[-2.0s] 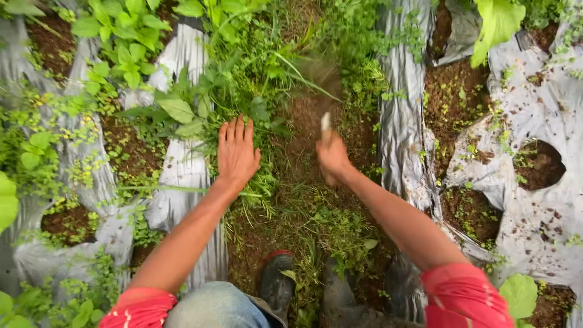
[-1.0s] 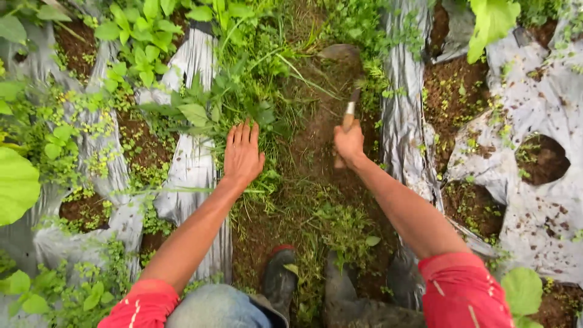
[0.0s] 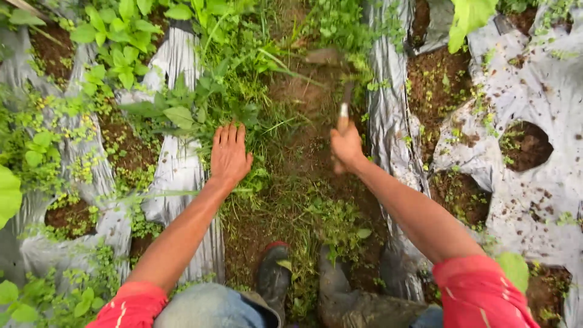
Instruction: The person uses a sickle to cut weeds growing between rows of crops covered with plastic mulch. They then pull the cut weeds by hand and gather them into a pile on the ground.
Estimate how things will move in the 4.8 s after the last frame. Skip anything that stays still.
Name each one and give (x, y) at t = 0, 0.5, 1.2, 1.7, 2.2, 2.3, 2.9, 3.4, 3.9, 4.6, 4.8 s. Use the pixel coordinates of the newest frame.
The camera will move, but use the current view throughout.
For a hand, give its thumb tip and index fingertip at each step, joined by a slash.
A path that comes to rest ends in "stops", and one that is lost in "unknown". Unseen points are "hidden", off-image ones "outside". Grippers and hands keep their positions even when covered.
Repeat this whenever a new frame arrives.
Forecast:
sickle with wooden handle: (345, 102) (323, 121) (327, 79) (309, 74) (298, 84) (294, 107) (309, 112) (320, 106) (321, 149) (306, 91) (296, 114)
bunch of broad-leaved weeds: (185, 113) (185, 113) (186, 106) (174, 111) (172, 113) (170, 115) (188, 111) (196, 110) (218, 107) (195, 122) (190, 125)
left hand: (250, 154)/(242, 127) (250, 152)/(242, 122) (257, 109)/(247, 94) (241, 103)/(242, 102) (241, 105)/(235, 96) (236, 103)/(235, 96) (249, 121)/(248, 120) (259, 142)/(260, 139) (294, 148)/(291, 143) (247, 137)/(235, 133) (246, 141)/(235, 138)
right hand: (332, 133)/(339, 127) (324, 145)/(324, 147) (320, 116)/(325, 106) (303, 110)/(310, 99) (299, 119)/(303, 109) (305, 142)/(305, 129) (318, 145)/(320, 139) (321, 141)/(323, 139) (329, 185)/(331, 176) (302, 134)/(307, 120) (307, 148)/(306, 138)

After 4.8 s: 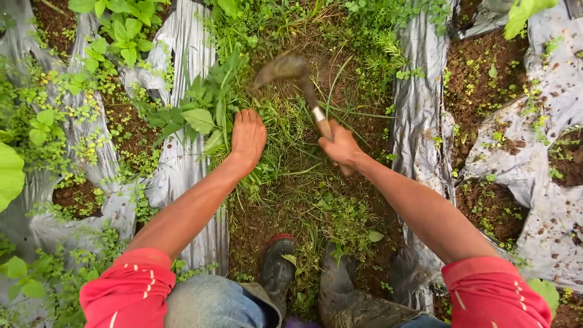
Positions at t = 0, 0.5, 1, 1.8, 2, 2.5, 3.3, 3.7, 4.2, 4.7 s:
sickle with wooden handle: (313, 105) (323, 89) (329, 89) (325, 108) (308, 139) (316, 149) (344, 126) (321, 165) (320, 183) (329, 152)
bunch of broad-leaved weeds: (202, 109) (206, 126) (242, 155) (210, 129) (215, 138) (236, 179) (226, 165) (240, 194) stops
clump of cut grass and weeds: (346, 220) (346, 220) (346, 220) (346, 220) (346, 220) (346, 220) (346, 220) (317, 207) (310, 214) (315, 211)
left hand: (258, 130)/(247, 126) (258, 142)/(254, 141) (296, 178)/(288, 180) (254, 149)/(254, 150) (257, 166)/(256, 168) (276, 207)/(278, 204) (263, 189)/(261, 189) (270, 220)/(270, 225) (262, 224)/(264, 226) (263, 221)/(264, 224)
right hand: (323, 142)/(323, 131) (314, 127)/(317, 116) (325, 129)/(326, 119) (328, 144)/(331, 135) (317, 176)/(318, 166) (327, 185)/(328, 177) (338, 160)/(345, 154) (336, 201)/(338, 188) (335, 226)/(336, 211) (335, 191)/(339, 180)

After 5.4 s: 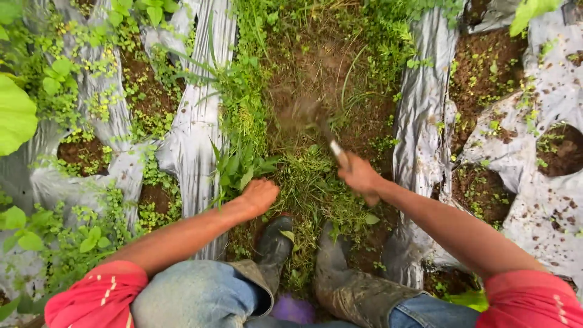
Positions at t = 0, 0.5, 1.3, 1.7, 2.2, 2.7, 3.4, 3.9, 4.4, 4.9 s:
sickle with wooden handle: (331, 140) (329, 166) (351, 155) (332, 179) (346, 174) (403, 143) (379, 127) (364, 149) (375, 149) (385, 156)
bunch of broad-leaved weeds: (240, 170) (241, 171) (241, 171) (238, 173) (241, 177) (279, 169) (271, 182) stops
clump of cut grass and weeds: (321, 187) (320, 191) (318, 181) (316, 190) (322, 189) (361, 164) (347, 170) stops
left hand: (263, 198)/(267, 201) (267, 199)/(271, 201) (274, 196)/(281, 181) (279, 196)/(281, 186) (286, 203)/(275, 179) (351, 193)/(342, 154) (320, 80)/(305, 26) (308, 90)/(318, 68) (328, 95)/(335, 80) (349, 93)/(346, 75)
right hand: (339, 173)/(340, 166) (345, 198)/(346, 189) (352, 195)/(358, 187) (348, 218)/(348, 205) (360, 212)/(359, 197) (411, 195)/(423, 179) (403, 196)/(414, 184) (362, 194)/(368, 194) (378, 192)/(386, 158) (387, 202)/(392, 209)

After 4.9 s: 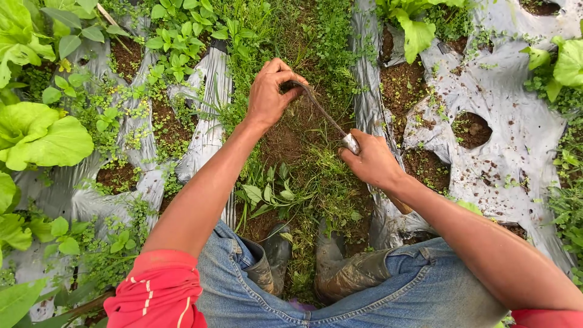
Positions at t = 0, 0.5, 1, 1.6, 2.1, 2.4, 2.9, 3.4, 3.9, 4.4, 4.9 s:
sickle with wooden handle: (341, 131) (341, 129) (342, 129) (342, 130) (346, 127) (351, 132) (325, 123) (316, 133) stops
small tuft of feathery weeds: hidden hidden hidden hidden hidden hidden hidden (249, 106) (258, 107) (253, 82) (239, 78)
left hand: (308, 90)/(304, 81) (299, 88)/(295, 84) (296, 86)/(291, 81) (294, 93)/(291, 86) (281, 102)/(284, 96) (242, 112)/(248, 108) (224, 129)/(222, 123) (232, 122)/(225, 114) stops
right hand: (345, 153)/(348, 157) (345, 152)/(345, 153) (342, 151)/(348, 153) (343, 150)/(347, 153) (347, 150)/(350, 153) (352, 154)/(353, 149) (324, 133)/(323, 140) (276, 128)/(274, 118) (266, 120)/(262, 118) (247, 92)/(252, 89) (240, 90)/(246, 78)

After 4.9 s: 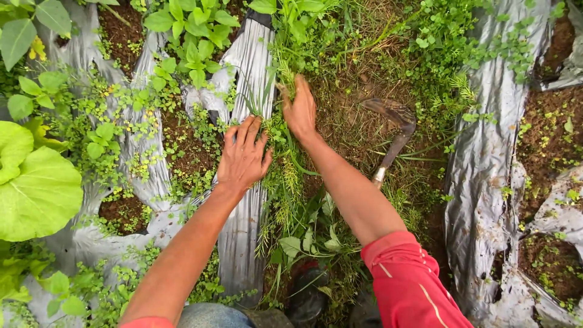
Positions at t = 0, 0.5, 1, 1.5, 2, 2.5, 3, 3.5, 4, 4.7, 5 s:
small tuft of feathery weeds: (287, 77) (315, 99) (325, 98) (313, 78) (290, 85) (285, 82) (290, 112) (281, 116) (293, 123) (324, 112) (325, 105)
left hand: (271, 151)/(264, 135) (274, 156)/(270, 137) (273, 157)/(266, 140) (273, 158)/(267, 143) (273, 158)/(267, 142) (273, 158)/(266, 144) (272, 159)/(270, 144) (271, 164)/(278, 148) (272, 160)/(278, 146) (271, 160)/(274, 146) (268, 156)/(274, 143)
right hand: (286, 92)/(295, 73) (308, 120)/(320, 99) (315, 117)/(318, 105) (314, 101)/(318, 91) (295, 113)/(290, 92) (287, 104)/(293, 82) (303, 132)/(296, 108) (289, 108)/(290, 108) (294, 143)/(307, 116) (340, 125)/(340, 107) (323, 128)/(328, 112)

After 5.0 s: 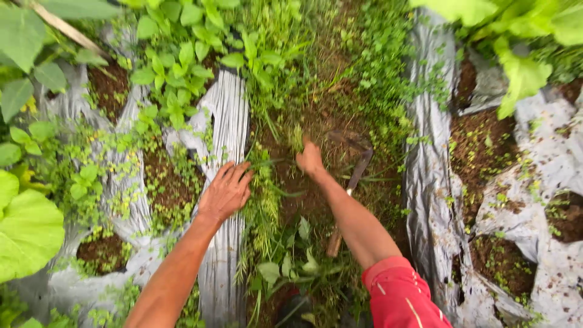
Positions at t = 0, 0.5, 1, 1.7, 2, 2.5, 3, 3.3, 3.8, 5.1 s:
small tuft of feathery weeds: (296, 138) (274, 160) (290, 145) (280, 139) (268, 144) (297, 146) (285, 144) (278, 137) (284, 137) (268, 148)
left hand: (247, 185)/(252, 173) (249, 190)/(252, 178) (249, 187)/(255, 178) (250, 190)/(253, 182) (251, 189)/(254, 180) (252, 193)/(254, 185) (250, 191)/(251, 187) stops
right hand: (297, 159)/(300, 145) (276, 176)/(277, 166) (286, 158)/(286, 156) (274, 151)/(279, 143) (265, 165)/(265, 150) (291, 167)/(295, 155) (281, 160)/(287, 145) (273, 153)/(273, 142) (277, 157)/(291, 138) (269, 166)/(270, 154)

